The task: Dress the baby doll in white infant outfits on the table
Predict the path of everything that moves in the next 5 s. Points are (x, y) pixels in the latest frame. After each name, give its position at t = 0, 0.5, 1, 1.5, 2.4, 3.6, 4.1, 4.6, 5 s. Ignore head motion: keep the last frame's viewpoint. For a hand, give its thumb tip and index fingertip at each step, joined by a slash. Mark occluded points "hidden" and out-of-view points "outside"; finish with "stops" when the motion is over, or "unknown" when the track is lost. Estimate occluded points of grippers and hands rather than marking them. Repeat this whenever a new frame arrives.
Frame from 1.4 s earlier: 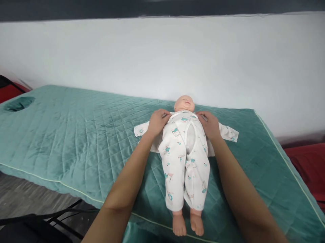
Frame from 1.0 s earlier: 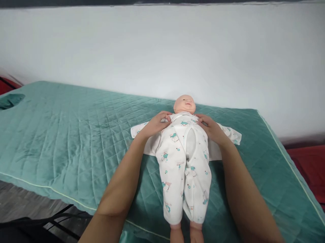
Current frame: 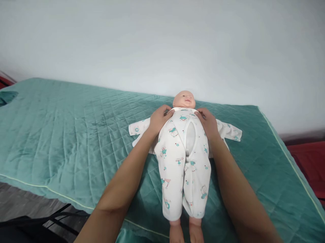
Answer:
white printed baby pants: (183, 157) (183, 157) (184, 154) (185, 160) (188, 169) (187, 160) (191, 173) (189, 173) (187, 170)
left hand: (173, 111)/(171, 113) (176, 107)/(174, 111) (161, 126)/(164, 123) (177, 224)/(178, 209) (170, 222)/(171, 220) (200, 224)/(197, 215) (195, 241)/(199, 241) outside/(192, 233) (170, 232)/(180, 224)
right hand: (196, 113)/(194, 113) (194, 111)/(196, 115) (206, 127)/(199, 119) (186, 215)/(185, 209) (182, 224)/(184, 216) (206, 216)/(201, 214) outside outside outside

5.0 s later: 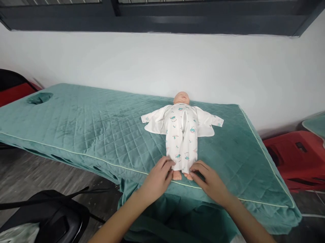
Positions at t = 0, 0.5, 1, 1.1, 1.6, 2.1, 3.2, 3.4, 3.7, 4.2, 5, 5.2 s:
white printed baby pants: (182, 136) (180, 136) (180, 135) (180, 135) (179, 135) (180, 137) (181, 129) (181, 131) (180, 130) (178, 133) stops
left hand: (171, 171)/(177, 166) (165, 171)/(168, 173) (165, 118)/(167, 116) (164, 114)/(166, 112) (175, 104)/(174, 105) (169, 107)/(170, 108) (177, 130)/(178, 127) unknown
right hand: (192, 173)/(190, 175) (194, 161)/(196, 167) (189, 111)/(189, 108) (192, 114)/(191, 110) (192, 115)/(191, 110) (195, 119)/(194, 114) (192, 136)/(190, 136) (191, 139)/(190, 139) (194, 137)/(191, 139) (195, 139)/(192, 142) (196, 136)/(195, 137) (209, 131)/(209, 129)

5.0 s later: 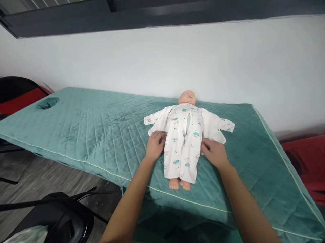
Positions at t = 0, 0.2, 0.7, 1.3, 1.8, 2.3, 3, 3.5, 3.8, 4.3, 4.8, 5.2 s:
left hand: (164, 137)/(167, 136) (157, 135)/(159, 131) (154, 133)/(147, 128) (156, 127)/(156, 128) (179, 129)/(182, 131) (174, 103)/(175, 101) (183, 103)/(184, 106) (184, 102)/(185, 104) (184, 103)/(185, 104) (183, 104)/(185, 102) (183, 105)/(185, 105) (183, 104)/(184, 105)
right hand: (203, 143)/(201, 144) (218, 138)/(218, 135) (222, 131)/(223, 136) (195, 137)/(194, 140) (195, 113)/(196, 120) (189, 106)/(192, 109) (190, 104)/(188, 104) (190, 105)/(188, 103) (188, 105)/(187, 104) (184, 109)/(185, 105) (188, 106)/(187, 103) (187, 107)/(185, 104)

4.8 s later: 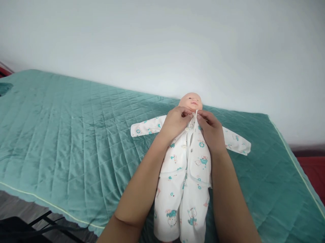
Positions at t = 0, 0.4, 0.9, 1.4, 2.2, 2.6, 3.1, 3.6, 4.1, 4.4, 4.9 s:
left hand: (191, 116)/(193, 117) (191, 115)/(192, 116) (194, 116)/(194, 113) (188, 120)/(195, 117) (190, 117)/(194, 123) (187, 120)/(194, 121) (189, 119)/(191, 121) (188, 118)/(192, 121) (187, 119)/(191, 124) (187, 121)/(191, 124) (189, 119)/(195, 117)
right hand: (198, 118)/(196, 114) (196, 119)/(194, 115) (194, 122)/(192, 117) (193, 121)/(194, 120) (195, 120)/(195, 121) (196, 119)/(195, 121) (195, 119)/(195, 122) (195, 119)/(194, 121) (197, 118)/(196, 123) stops

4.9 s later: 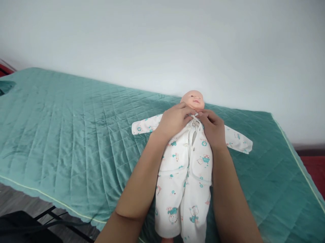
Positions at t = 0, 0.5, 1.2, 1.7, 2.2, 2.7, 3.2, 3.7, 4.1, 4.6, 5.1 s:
left hand: (190, 117)/(197, 115) (190, 116)/(194, 120) (189, 117)/(196, 114) (188, 117)/(196, 118) (192, 115)/(194, 118) (192, 112)/(196, 113) (194, 111)/(197, 116) (190, 121)/(191, 125) (191, 133)/(189, 134) (194, 133)/(194, 136) (196, 136)/(194, 132)
right hand: (200, 114)/(199, 121) (194, 118)/(195, 117) (198, 118)/(196, 115) (204, 119)/(197, 119) (204, 120)/(196, 120) (205, 121)/(195, 116) (206, 118)/(199, 115) (194, 134)/(202, 138) (197, 134)/(198, 135) (196, 136)/(196, 131) (190, 141)/(194, 133)

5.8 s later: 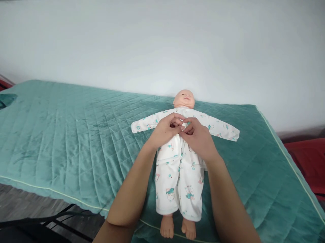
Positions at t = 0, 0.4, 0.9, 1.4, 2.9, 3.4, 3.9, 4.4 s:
left hand: (185, 128)/(186, 121) (184, 128)/(186, 120) (182, 127)/(184, 123) (182, 127)/(184, 126) (184, 124)/(183, 126) (182, 139)/(180, 140) (180, 138)/(176, 139) (179, 135)/(175, 136)
right hand: (182, 131)/(182, 124) (182, 131)/(183, 122) (188, 126)/(187, 127) (187, 126)/(186, 127) (189, 122)/(191, 127) (183, 144)/(189, 144) (186, 147)/(187, 145) (184, 138)/(188, 140)

